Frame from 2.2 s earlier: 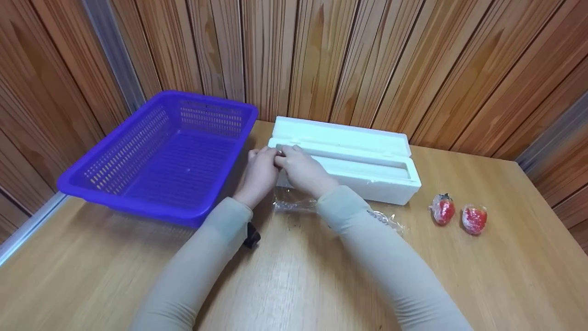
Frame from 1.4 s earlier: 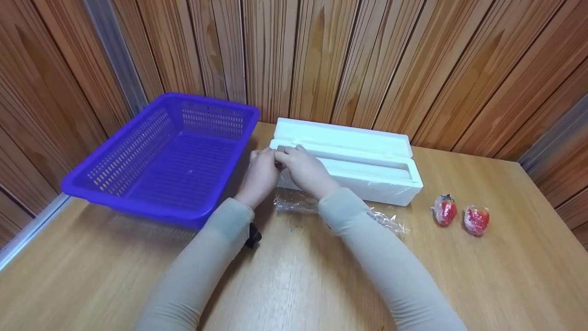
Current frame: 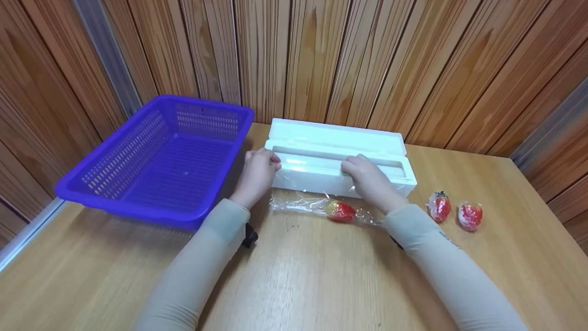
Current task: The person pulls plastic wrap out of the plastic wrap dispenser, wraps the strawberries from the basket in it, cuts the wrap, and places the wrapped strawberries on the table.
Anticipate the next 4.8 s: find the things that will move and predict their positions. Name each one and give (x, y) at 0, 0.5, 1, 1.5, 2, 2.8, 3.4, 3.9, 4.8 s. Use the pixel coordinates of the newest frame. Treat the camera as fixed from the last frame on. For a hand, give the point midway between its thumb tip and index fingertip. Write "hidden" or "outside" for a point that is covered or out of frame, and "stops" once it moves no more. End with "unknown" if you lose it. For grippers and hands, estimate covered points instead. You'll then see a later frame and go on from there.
red strawberry with yellowish top: (341, 212) (341, 212) (341, 212) (341, 212) (341, 212) (339, 209) (335, 207) (335, 217) (335, 246)
clear plastic wrap sheet: (331, 204) (334, 206) (335, 205) (336, 203) (337, 203) (330, 201) (327, 200) (333, 204) (333, 237)
left hand: (284, 164) (284, 165) (284, 164) (284, 165) (284, 164) (283, 165) (288, 157) (328, 218) (331, 241)
right hand: (350, 174) (378, 177) (386, 179) (405, 181) (412, 180) (344, 208) (339, 203) (339, 217) (340, 246)

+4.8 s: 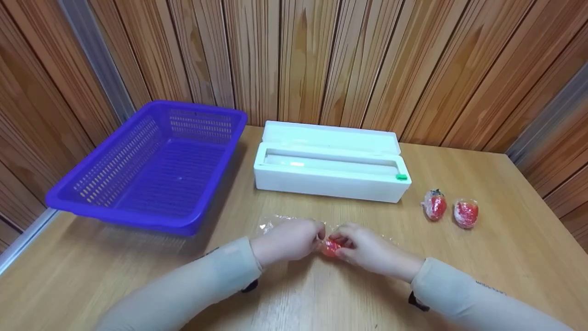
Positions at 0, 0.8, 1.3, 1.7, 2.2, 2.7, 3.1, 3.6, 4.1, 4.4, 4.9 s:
red strawberry with yellowish top: (331, 247) (332, 240) (332, 233) (332, 224) (339, 225) (347, 212) (344, 214) (335, 217) (336, 210) (326, 195) (337, 208)
clear plastic wrap sheet: (329, 238) (331, 236) (331, 231) (331, 223) (334, 222) (343, 210) (339, 216) (335, 216) (335, 209) (342, 185) (341, 203)
left hand: (326, 242) (331, 232) (330, 226) (324, 219) (326, 215) unknown
right hand: (336, 248) (341, 239) (339, 236) (338, 225) (339, 224) (350, 210) (347, 213) (340, 217) (346, 206) (363, 197) (353, 198)

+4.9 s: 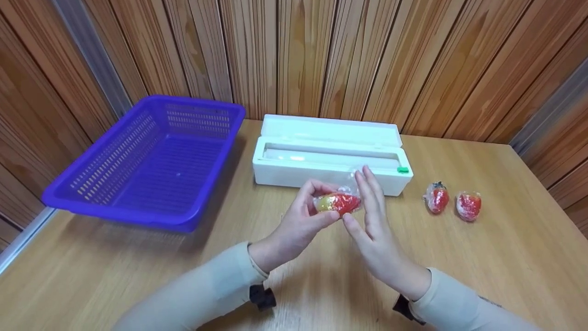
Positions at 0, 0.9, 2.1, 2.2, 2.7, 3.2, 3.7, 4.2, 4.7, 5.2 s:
red strawberry with yellowish top: (337, 203) (341, 199) (350, 213) (357, 214) (406, 216) (452, 219) (463, 225) (467, 228) (472, 229) hidden
clear plastic wrap sheet: (341, 198) (343, 198) (350, 211) (357, 212) (406, 214) (452, 217) (463, 223) (467, 227) (472, 228) hidden
left hand: (344, 201) (344, 196) (350, 198) (358, 199) (407, 203) (455, 221) (478, 233) (482, 238) (492, 239) unknown
right hand: (353, 193) (355, 195) (359, 212) (365, 211) (416, 212) (466, 218) (471, 222) (474, 225) (480, 228) unknown

